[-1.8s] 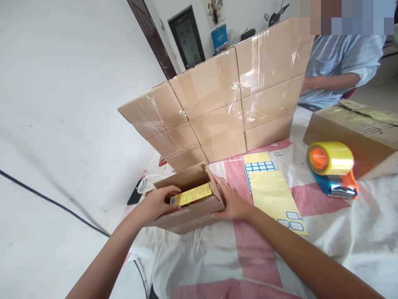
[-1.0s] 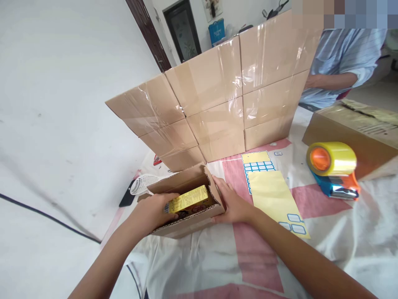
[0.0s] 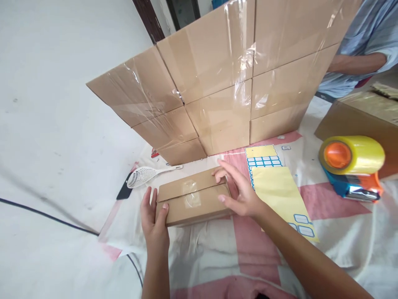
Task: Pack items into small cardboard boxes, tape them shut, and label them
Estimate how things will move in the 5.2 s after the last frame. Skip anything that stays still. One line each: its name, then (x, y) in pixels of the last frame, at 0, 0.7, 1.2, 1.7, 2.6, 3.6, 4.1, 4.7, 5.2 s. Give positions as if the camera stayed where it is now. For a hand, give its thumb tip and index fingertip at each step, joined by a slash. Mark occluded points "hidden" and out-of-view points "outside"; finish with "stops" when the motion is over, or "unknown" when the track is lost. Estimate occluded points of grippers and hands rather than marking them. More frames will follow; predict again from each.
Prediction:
tape dispenser with yellow roll: (353, 166) (353, 166) (353, 166) (353, 166) (324, 164) (260, 198) (242, 194) (248, 197) (264, 183)
left hand: (163, 203)/(149, 188) (194, 205)/(193, 188) (197, 203)/(197, 190) (203, 206)/(198, 186) (204, 207)/(196, 185) (233, 223)/(229, 207) (245, 223)/(249, 218) (261, 238)/(259, 230) (286, 258)/(290, 255)
right hand: (217, 195)/(216, 161) (288, 194)/(285, 175) outside outside (323, 151)/(328, 155) (268, 178)/(273, 181) (261, 181)/(256, 187) (266, 174)/(262, 187) (299, 155)/(285, 169)

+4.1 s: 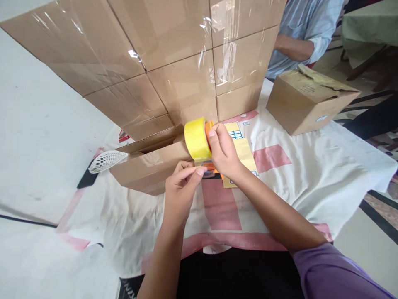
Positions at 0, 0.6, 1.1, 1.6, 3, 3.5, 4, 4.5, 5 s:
tape dispenser with yellow roll: (200, 146) (205, 150) (221, 140) (232, 134) (212, 156) (209, 158) (215, 148) (215, 144) (219, 141)
left hand: (203, 170)/(207, 167) (216, 180)/(216, 177) (234, 191)/(237, 191) (240, 197)/(244, 196) (225, 197)/(222, 197) (221, 191)/(219, 198) (216, 190)/(212, 203) (215, 188)/(214, 198) (213, 186)/(211, 188)
right hand: (211, 128)/(211, 140) (216, 124)/(216, 140) (241, 108)/(235, 127) (247, 106)/(249, 117) (206, 141)/(218, 135) (202, 148)/(206, 149) (211, 135)/(214, 136) (213, 123)/(213, 129) (218, 119)/(219, 126)

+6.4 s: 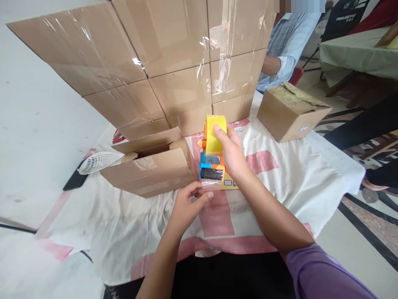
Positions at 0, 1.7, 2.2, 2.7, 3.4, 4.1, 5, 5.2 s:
tape dispenser with yellow roll: (214, 146) hidden (233, 146) (244, 137) (244, 138) (247, 139) (213, 164) (213, 166)
left hand: (211, 193)/(210, 192) (206, 189)/(205, 198) (211, 195)/(207, 205) (208, 199)/(201, 212) (207, 194)/(201, 207) (204, 194)/(202, 196) (210, 202)/(208, 208) (209, 203)/(207, 210)

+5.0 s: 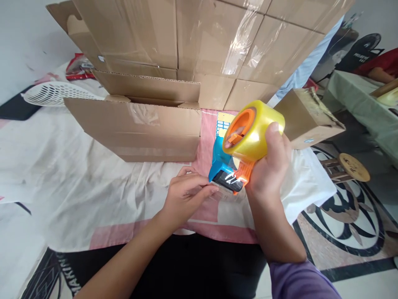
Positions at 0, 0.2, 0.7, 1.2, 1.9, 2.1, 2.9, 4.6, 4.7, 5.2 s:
tape dispenser with yellow roll: (244, 144) (241, 146) (236, 148) (233, 149) (230, 150) (231, 150) (228, 151) (295, 256) (313, 274) outside
left hand: (218, 186)/(213, 192) (218, 187)/(212, 194) (213, 184)/(210, 192) (213, 186)/(209, 195) (219, 189)/(212, 192) (218, 188)/(211, 193) (217, 188)/(209, 191) (256, 263)/(230, 242) (277, 291)/(242, 258) (263, 260)/(235, 250)
right hand: (276, 122)/(256, 123) (270, 120)/(248, 125) (264, 122)/(242, 124) (262, 122)/(242, 124) (260, 122)/(241, 123) (261, 123)/(241, 126) (253, 124)/(235, 128) (368, 240)/(308, 219) (397, 266)/(327, 239) unknown

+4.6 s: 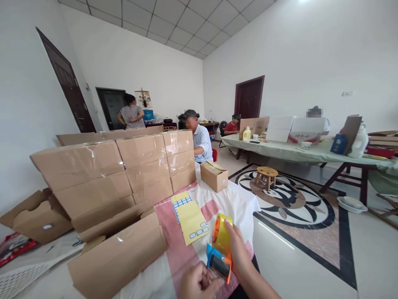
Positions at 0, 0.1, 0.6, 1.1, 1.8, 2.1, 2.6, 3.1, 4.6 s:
tape dispenser with yellow roll: (221, 246) (230, 247) (263, 259) (226, 191) stops
strip of clear tape: hidden hidden (224, 288) (193, 269) (180, 255) (171, 270) (166, 266) (163, 271) (120, 229)
left hand: (223, 276)/(210, 283) (229, 275)/(222, 286) (231, 273)/(221, 290) (195, 257)/(193, 259) (174, 256)/(174, 252) (164, 259)/(165, 252) (160, 261)/(162, 252) (98, 244)/(88, 234) (108, 246)/(111, 234)
right hand: (224, 216)/(221, 224) (233, 218)/(229, 227) (275, 226)/(262, 230) (222, 182)/(223, 184) (187, 255)/(189, 255) (175, 288)/outside (169, 270)/(175, 280) (167, 274)/(169, 279) (122, 220)/(124, 219)

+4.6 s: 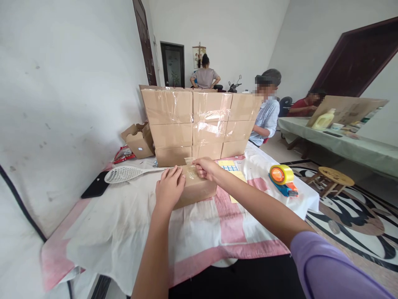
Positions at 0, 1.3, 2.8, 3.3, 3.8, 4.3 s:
small brown cardboard box: (190, 186) (189, 184) (197, 183) (236, 158) hidden hidden
strip of clear tape: (191, 168) (195, 174) (200, 183) hidden hidden hidden
left hand: (183, 176)/(182, 169) (182, 175)/(195, 171) (199, 193)/(201, 179) (201, 191)/(211, 188) unknown
right hand: (192, 162)/(195, 162) (198, 177)/(202, 177) (216, 201)/(213, 172) (258, 169)/(270, 153) unknown

